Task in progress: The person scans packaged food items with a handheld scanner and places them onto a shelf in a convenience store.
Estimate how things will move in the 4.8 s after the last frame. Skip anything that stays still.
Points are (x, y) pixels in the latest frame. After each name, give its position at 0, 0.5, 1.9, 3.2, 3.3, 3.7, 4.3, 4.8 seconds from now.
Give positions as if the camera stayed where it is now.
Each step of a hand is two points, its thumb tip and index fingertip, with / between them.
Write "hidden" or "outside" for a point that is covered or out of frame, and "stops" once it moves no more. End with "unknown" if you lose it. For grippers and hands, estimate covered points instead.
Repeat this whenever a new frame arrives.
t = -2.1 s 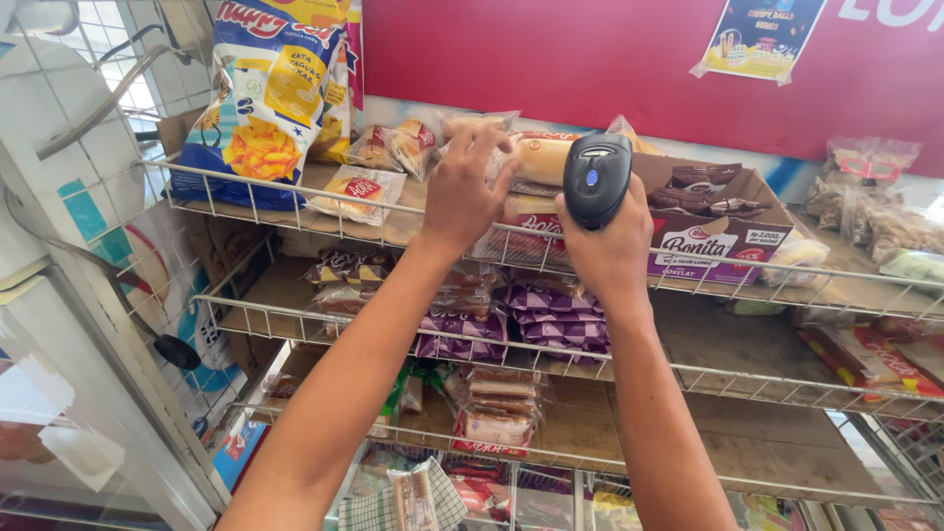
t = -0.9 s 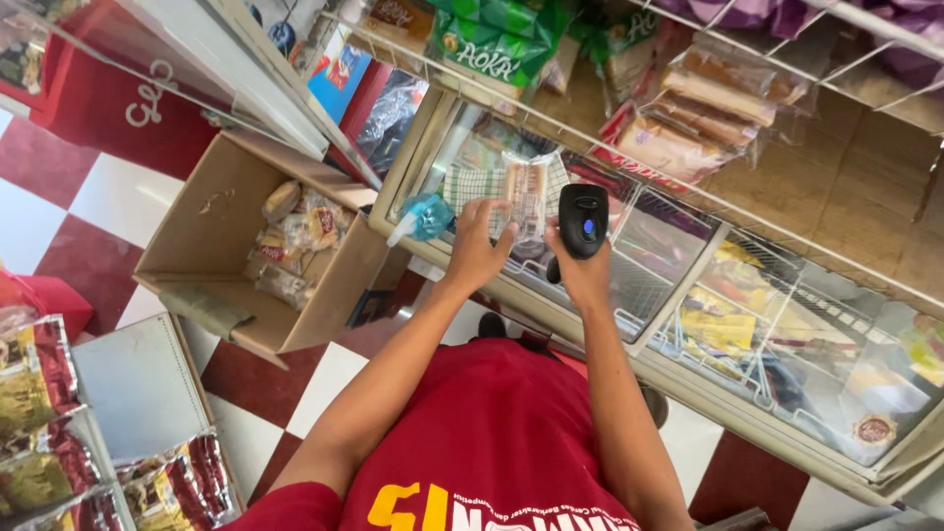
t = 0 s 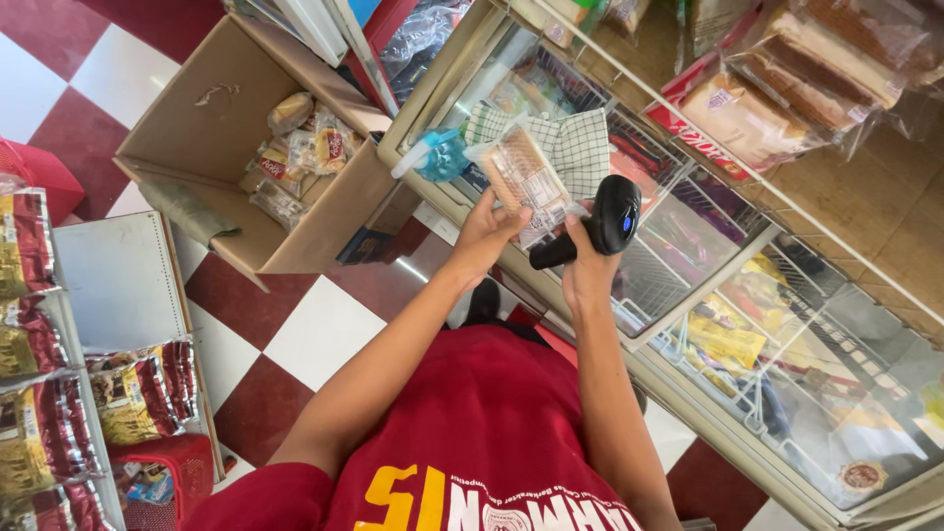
black handheld barcode scanner: (612, 215) (565, 207) (456, 283) (795, 233) outside hidden hidden hidden
orange-label Aoka bread pack: (524, 180) (427, 209) (341, 229) (607, 232) (740, 222) hidden hidden hidden
left hand: (527, 211)/(520, 185) (473, 227)/(457, 192) (395, 214)/(402, 186) (520, 206)/(494, 145) (565, 186)/(568, 120) unknown
right hand: (570, 220)/(590, 200) (512, 224)/(538, 198) (418, 304)/(426, 295) (683, 222)/(742, 180) (797, 229)/(880, 143) unknown

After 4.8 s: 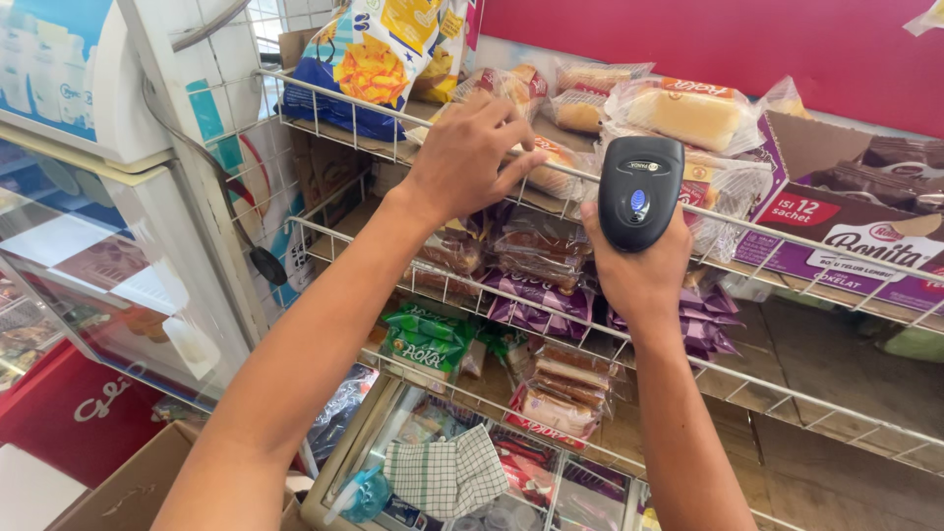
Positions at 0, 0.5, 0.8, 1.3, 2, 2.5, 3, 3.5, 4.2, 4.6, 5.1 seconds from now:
black handheld barcode scanner: (639, 192) (605, 206) (517, 311) (270, 518) outside (309, 528) (308, 522) (306, 524) (306, 524) (309, 517) (277, 510)
red-label Aoka bread pack: hidden hidden hidden (291, 521) (291, 521) (291, 521) (291, 521) (291, 521) outside outside outside
orange-label Aoka bread pack: hidden hidden hidden hidden outside outside outside outside outside outside (207, 513)
left hand: (539, 162)/(526, 151) (551, 192)/(531, 151) (445, 313)/(440, 294) outside outside outside outside outside outside outside outside
right hand: (587, 206)/(617, 198) (553, 220)/(598, 198) (450, 323)/(468, 292) outside outside outside outside outside outside outside outside/(261, 530)

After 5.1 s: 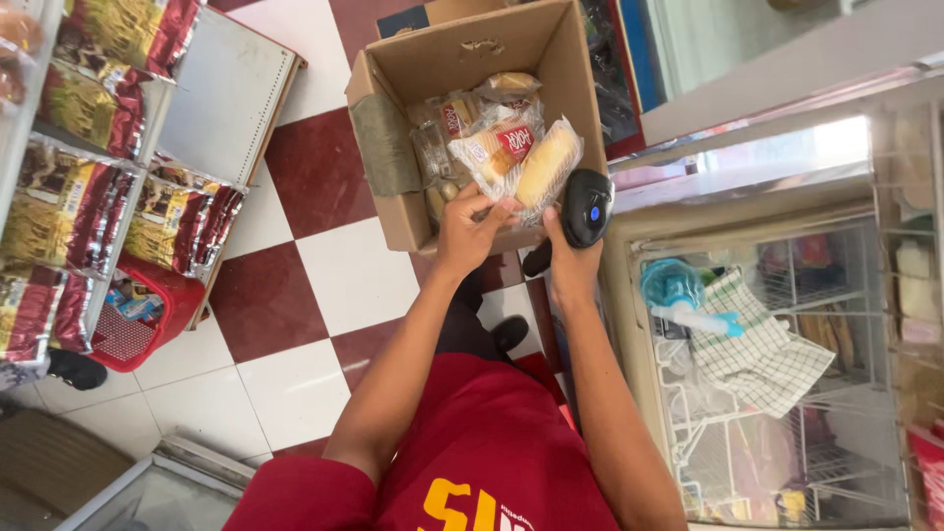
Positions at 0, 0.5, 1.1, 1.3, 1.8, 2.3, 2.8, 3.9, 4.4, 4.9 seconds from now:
black handheld barcode scanner: (586, 207) (709, 432) (771, 431) (767, 427) (718, 472) (718, 468) (724, 476) (702, 458) (710, 464) (694, 453)
red-label Aoka bread pack: (494, 153) (709, 405) (676, 450) (656, 439) (660, 439) (644, 433) (642, 433) (668, 464) (631, 407) (620, 408)
orange-label Aoka bread pack: (544, 165) (692, 376) (754, 383) (762, 387) (773, 393) stops
left hand: (509, 202)/(518, 203) (637, 439)/(645, 434) (627, 414)/(613, 428) (611, 393)/(620, 402) (610, 386)/(602, 399) (634, 414)/(634, 381) (625, 406)/(622, 381) (648, 490)/(647, 427) (628, 427)/(620, 388) (616, 403)/(613, 378)
right hand: (548, 215)/(557, 205) (644, 409)/(676, 390) (724, 408)/(748, 417) (731, 411)/(768, 429) (675, 457)/(695, 449) (671, 453)/(695, 447) (674, 455)/(697, 454) (649, 458)/(670, 448) (662, 457)/(676, 448) (641, 446)/(663, 438)

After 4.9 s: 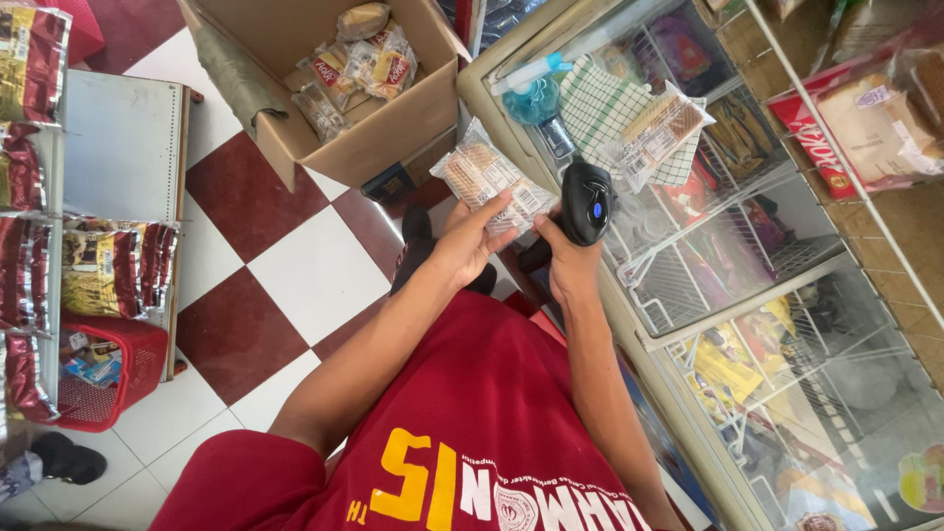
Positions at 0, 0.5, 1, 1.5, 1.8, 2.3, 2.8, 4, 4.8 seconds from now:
black handheld barcode scanner: (584, 202) (574, 199) (530, 194) (452, 215) (434, 207) (535, 182) (915, 142) hidden hidden
red-label Aoka bread pack: (491, 183) (480, 175) (431, 157) (399, 136) (387, 129) (452, 122) (744, 15) hidden hidden
left hand: (500, 194)/(500, 182) (494, 195)/(492, 178) (447, 170)/(445, 155) (409, 143)/(423, 137) (396, 136)/(412, 130) (436, 155)/(416, 93) (631, 81)/outside unknown
right hand: (538, 221)/(554, 205) (525, 220)/(540, 210) (492, 209)/(504, 196) (417, 231)/(425, 222) (397, 223)/(403, 212) (486, 188)/(500, 176) (779, 119)/(898, 74) unknown

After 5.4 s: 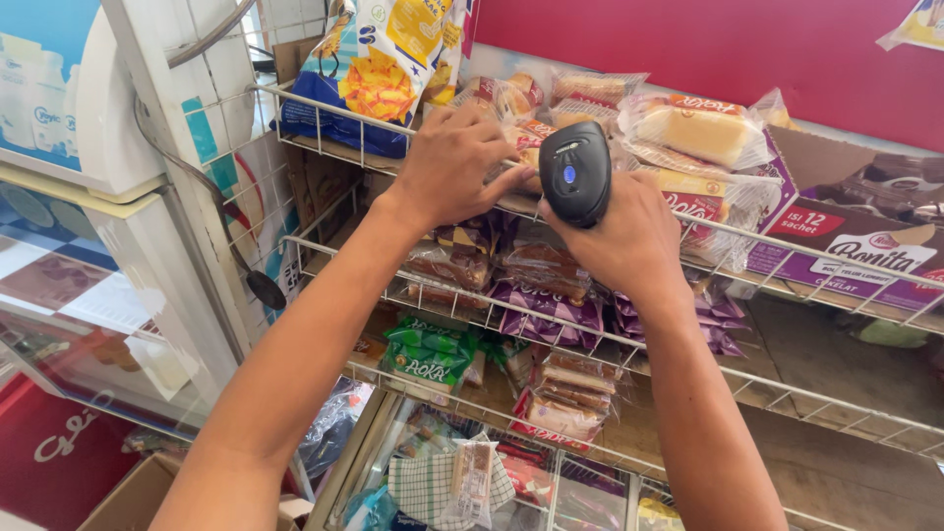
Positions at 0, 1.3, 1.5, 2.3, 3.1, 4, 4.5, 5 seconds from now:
black handheld barcode scanner: (575, 173) (523, 528) (525, 529) outside outside outside outside outside
orange-label Aoka bread pack: (472, 476) (485, 505) (472, 523) outside outside outside outside outside
left hand: (527, 178)/(512, 164) outside/(456, 511) outside outside outside outside outside outside
right hand: (544, 216)/(565, 191) outside outside outside/(480, 527) outside outside outside outside

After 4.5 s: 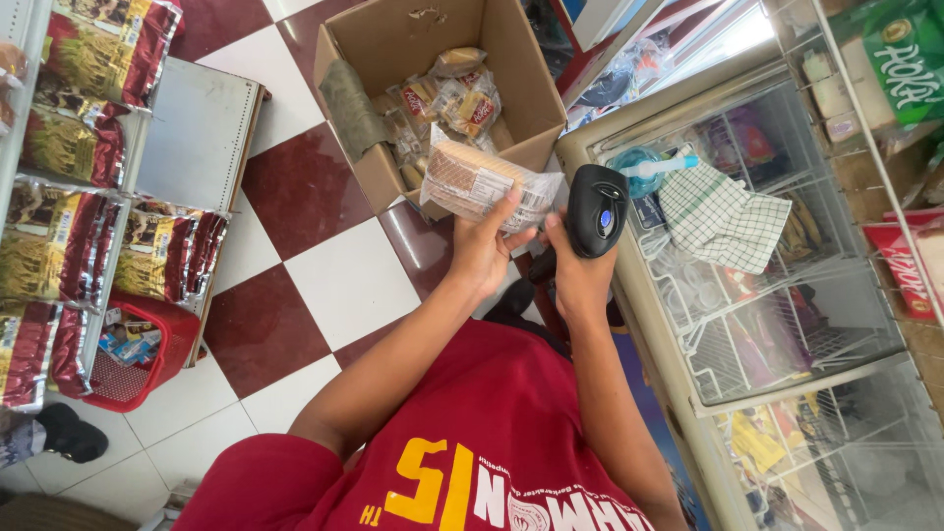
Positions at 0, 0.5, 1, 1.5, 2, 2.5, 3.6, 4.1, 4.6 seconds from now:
black handheld barcode scanner: (596, 209) (554, 245) (554, 248) (763, 237) outside hidden hidden hidden hidden
orange-label Aoka bread pack: (487, 183) (484, 164) (490, 164) (654, 180) outside hidden hidden hidden hidden
left hand: (514, 197)/(510, 180) (493, 170)/(509, 159) (502, 171)/(518, 161) (637, 201)/(647, 141) outside unknown
right hand: (548, 222)/(565, 208) (515, 263)/(518, 260) (517, 267)/(522, 257) (682, 248)/(733, 214) outside unknown

